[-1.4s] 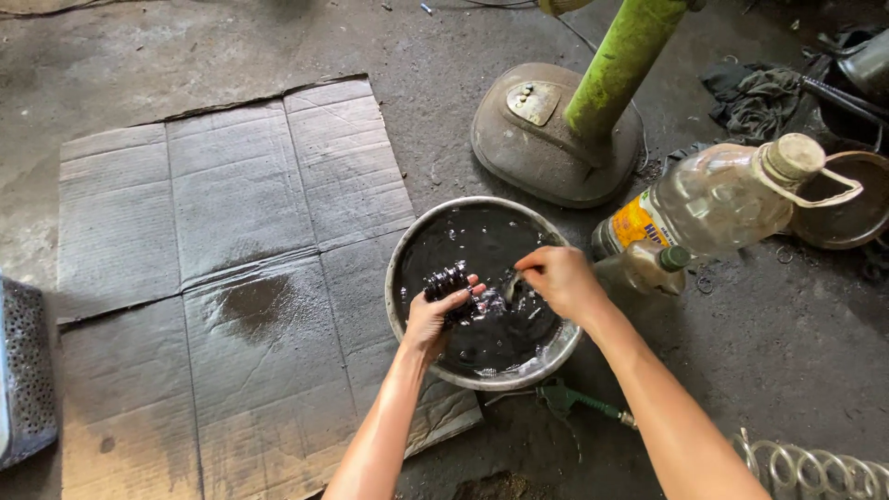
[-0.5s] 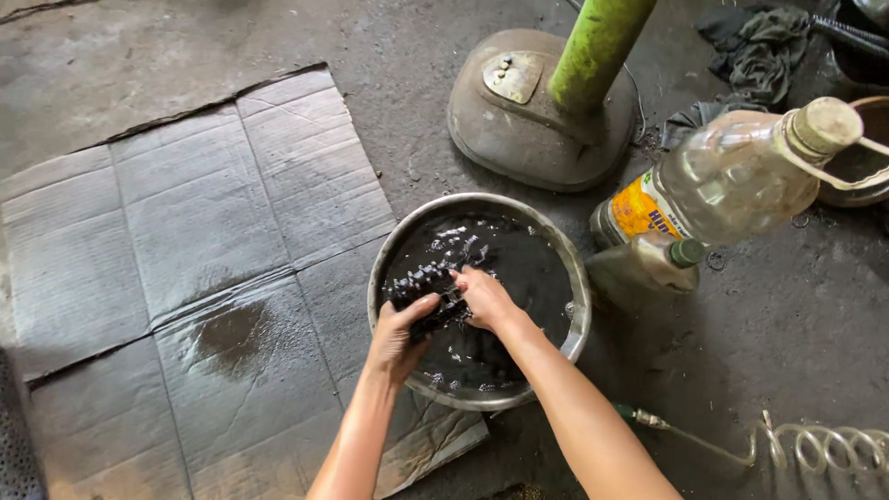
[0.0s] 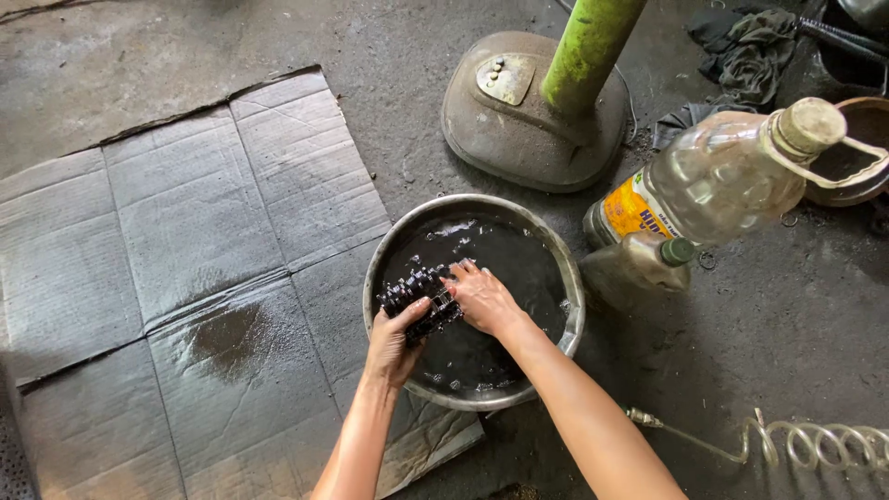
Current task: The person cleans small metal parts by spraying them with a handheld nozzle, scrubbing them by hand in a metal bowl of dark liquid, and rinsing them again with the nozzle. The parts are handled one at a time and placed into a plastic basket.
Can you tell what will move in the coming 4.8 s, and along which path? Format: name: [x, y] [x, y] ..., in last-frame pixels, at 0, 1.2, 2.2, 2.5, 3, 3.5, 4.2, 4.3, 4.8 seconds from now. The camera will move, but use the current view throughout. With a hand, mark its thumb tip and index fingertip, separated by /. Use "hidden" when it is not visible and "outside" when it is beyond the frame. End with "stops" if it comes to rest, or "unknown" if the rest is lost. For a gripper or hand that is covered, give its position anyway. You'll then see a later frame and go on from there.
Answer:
stack of small curved metal parts: [420, 300] [426, 316] [418, 316] [430, 326] [430, 335] [407, 321] [412, 320] [416, 322] [447, 328]
single curved metal part: hidden [499, 255] [477, 278] [495, 279] [507, 284] hidden hidden hidden hidden
single curved metal part: hidden hidden hidden hidden hidden hidden [476, 286] [490, 282] [495, 286]
left hand: [433, 296]/[421, 291] [438, 317]/[429, 297] [428, 315]/[417, 308] [447, 319]/[435, 310] [447, 328]/[437, 317] [419, 310]/[407, 302] [422, 318]/[411, 310] [428, 318]/[416, 310] [453, 328]/[447, 312]
right hand: [450, 291]/[445, 288] [493, 273]/[495, 272] [487, 287]/[483, 270] [505, 292]/[508, 272] [506, 290]/[506, 278] [452, 330]/[442, 305] [491, 283]/[486, 262] [505, 279]/[502, 260] [506, 303]/[505, 281]

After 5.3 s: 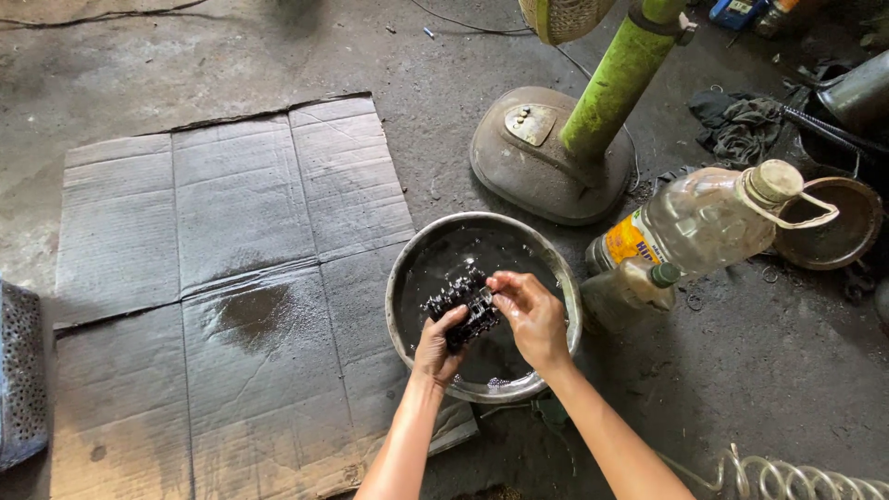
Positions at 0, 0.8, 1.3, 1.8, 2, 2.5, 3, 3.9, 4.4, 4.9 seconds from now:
stack of small curved metal parts: [463, 306] [458, 304] [469, 296] [467, 293] [456, 291] [419, 296] [412, 303] [460, 319] [465, 310] [467, 299]
single curved metal part: hidden hidden hidden hidden hidden hidden [461, 306] [483, 291] hidden hidden
left hand: [466, 305]/[459, 301] [471, 307]/[456, 305] [409, 266]/[477, 275] [465, 283]/[472, 283] [427, 263]/[449, 264] [374, 266]/[418, 257] [365, 275]/[406, 265] [410, 285]/[455, 283] [405, 272]/[466, 275] [480, 289]/[472, 290]
right hand: [494, 301]/[493, 283] [487, 316]/[489, 297] [441, 326]/[489, 274] [454, 316]/[478, 279] [439, 320]/[480, 264] [435, 337]/[433, 339] [474, 312]/[467, 297] [489, 296]/[492, 289] [455, 336]/[484, 290] [461, 310]/[470, 284]

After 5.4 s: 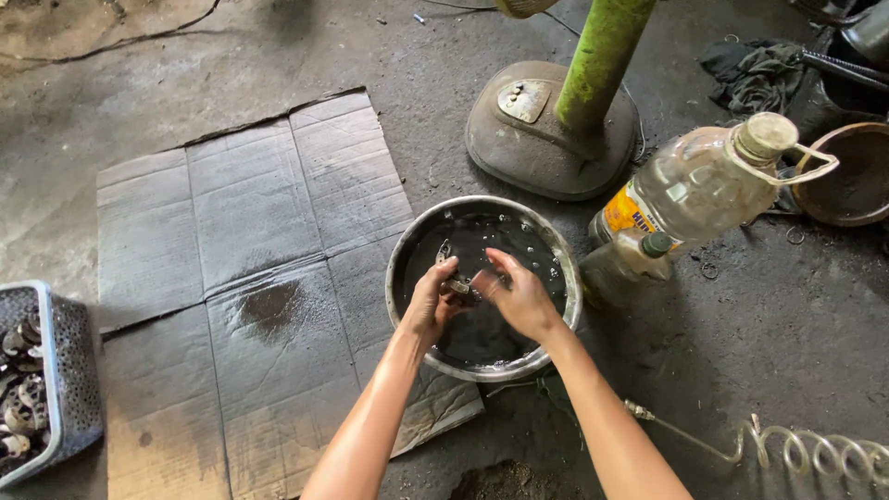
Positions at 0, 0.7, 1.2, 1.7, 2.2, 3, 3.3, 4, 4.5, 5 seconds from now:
stack of small curved metal parts: [453, 279] [461, 285] [465, 292] [465, 268] [477, 269] [471, 255] [470, 240] [323, 260] [295, 285] [297, 286]
green air blow gun with coiled hose: [553, 386] [553, 386] [553, 386] [553, 386] [553, 386] [563, 390] [575, 409] [404, 397] [197, 394] [161, 389]
left hand: [454, 264]/[454, 267] [441, 266]/[456, 271] [461, 263]/[449, 262] [493, 286]/[446, 236] [501, 301]/[461, 236] [498, 287]/[455, 225] [493, 247]/[442, 219] [355, 282]/[300, 230] [327, 305]/[272, 263] [332, 307]/[278, 258]
right hand: [477, 281]/[488, 252] [461, 308]/[459, 279] [462, 313]/[467, 288] [518, 288]/[522, 285] [499, 309]/[498, 280] [590, 389]/[581, 362] [595, 423]/[592, 414] [484, 391]/[479, 398] [356, 366]/[371, 374] [347, 348]/[361, 380]

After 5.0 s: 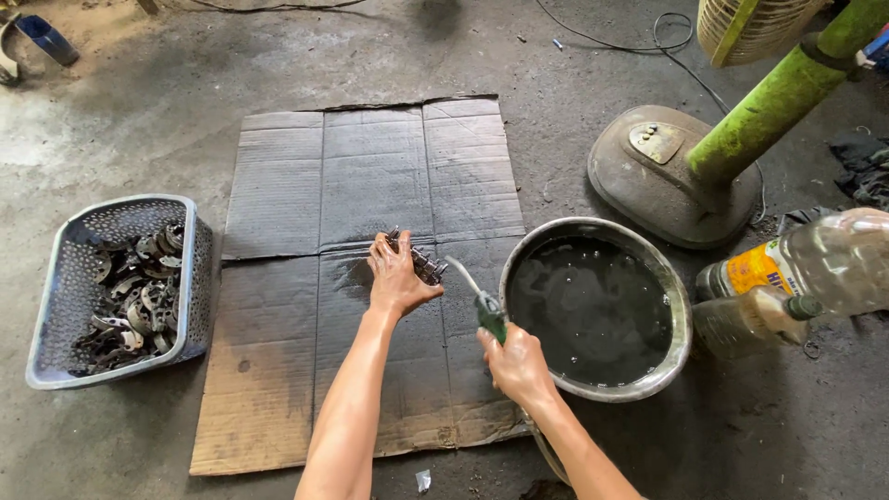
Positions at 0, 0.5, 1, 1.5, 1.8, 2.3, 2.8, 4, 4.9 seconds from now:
stack of small curved metal parts: [417, 262] [428, 266] [434, 267] [441, 268] [439, 266] [434, 241] [431, 240] [441, 250] [435, 251]
green air blow gun with coiled hose: [490, 317] [483, 301] [480, 288] [493, 296] [515, 307] [542, 337] [547, 326] [508, 296] [513, 310]
left hand: [445, 291]/[405, 232] [458, 302]/[422, 239] [465, 302]/[424, 224] [460, 299]/[426, 236] [465, 299]/[425, 236] [458, 251]/[418, 213] [452, 241]/[414, 218] [457, 223]/[449, 249] [438, 214]/[444, 238]
right hand: [480, 332]/[486, 366] [469, 322]/[477, 354] [464, 303]/[469, 335] [469, 318]/[479, 353] [486, 332]/[495, 364] [513, 361]/[527, 366] [512, 348]/[529, 356] [481, 324]/[498, 319] [499, 354]/[513, 360]

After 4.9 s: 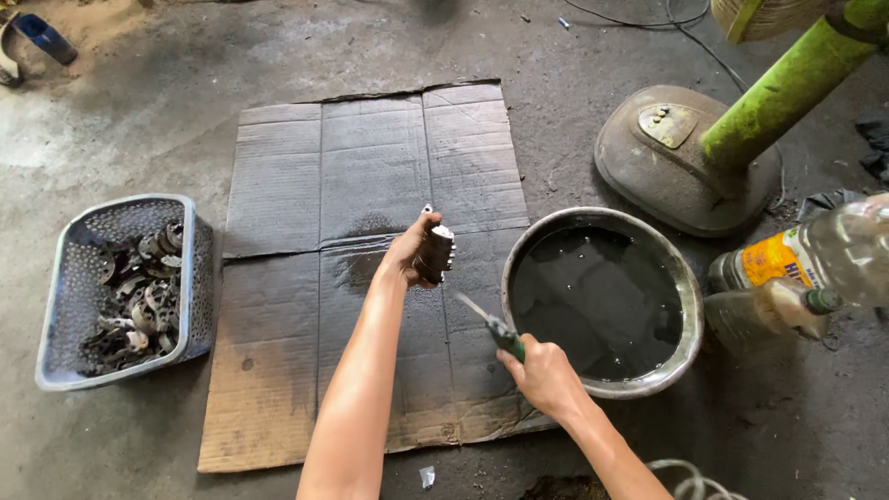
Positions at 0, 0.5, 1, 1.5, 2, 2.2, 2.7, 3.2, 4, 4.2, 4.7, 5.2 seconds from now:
stack of small curved metal parts: [435, 251] [430, 254] [431, 265] [429, 265] [419, 255] [421, 253] [423, 264] [423, 258] [441, 264] [440, 259] [436, 271] [571, 278]
green air blow gun with coiled hose: [506, 337] [519, 313] [503, 306] [499, 309] [503, 332] [501, 336] [486, 294] [499, 323] [485, 271] [517, 300] [644, 466] [723, 447]
small squirt bottle with green cap: [764, 314] [764, 314] [764, 314] [764, 314] [764, 314] [764, 314] [764, 314] [764, 314] [764, 314] [764, 314] [764, 314] [772, 331]
left hand: [437, 213]/[444, 236] [459, 261]/[430, 235] [455, 264]/[442, 237] [444, 258]/[443, 236] [409, 239]/[423, 233] [407, 236]/[425, 229] [420, 248]/[429, 239] [420, 230]/[420, 239] [463, 293]/[429, 217] [457, 286]/[425, 214] [457, 289]/[417, 234] [599, 306]/[555, 233]
right hand: [503, 357]/[518, 363] [512, 336]/[529, 339] [497, 328]/[516, 332] [491, 330]/[513, 335] [500, 352]/[510, 357] [497, 355]/[511, 369] [480, 313]/[492, 332] [486, 340]/[503, 348] [479, 292]/[494, 312] [513, 323]/[530, 323] outside [722, 342]/[754, 342]

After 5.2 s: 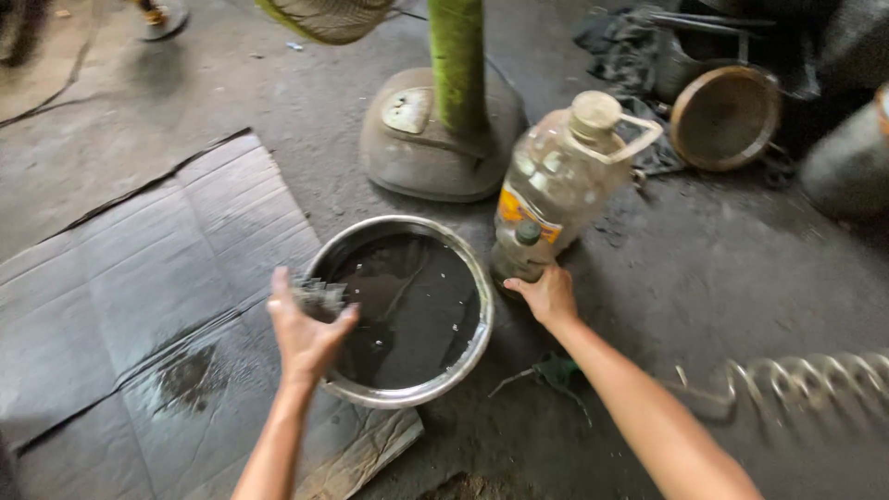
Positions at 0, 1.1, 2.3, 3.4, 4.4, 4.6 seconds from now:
stack of small curved metal parts: [318, 300] [371, 313] [380, 304] [386, 298] [375, 289] [377, 291]
small squirt bottle with green cap: [522, 257] [511, 260] [547, 264] [555, 275] [557, 289] [551, 288]
left hand: [357, 312]/[284, 266] [406, 339]/[342, 273] [408, 331]/[347, 265] [414, 325]/[355, 260] [401, 308]/[355, 262] [404, 316]/[358, 263]
right hand: [500, 283]/[531, 267] [496, 254]/[490, 246] [528, 259]/[522, 260] [540, 274]/[530, 270] [540, 288]/[541, 289] [538, 286]/[536, 284]

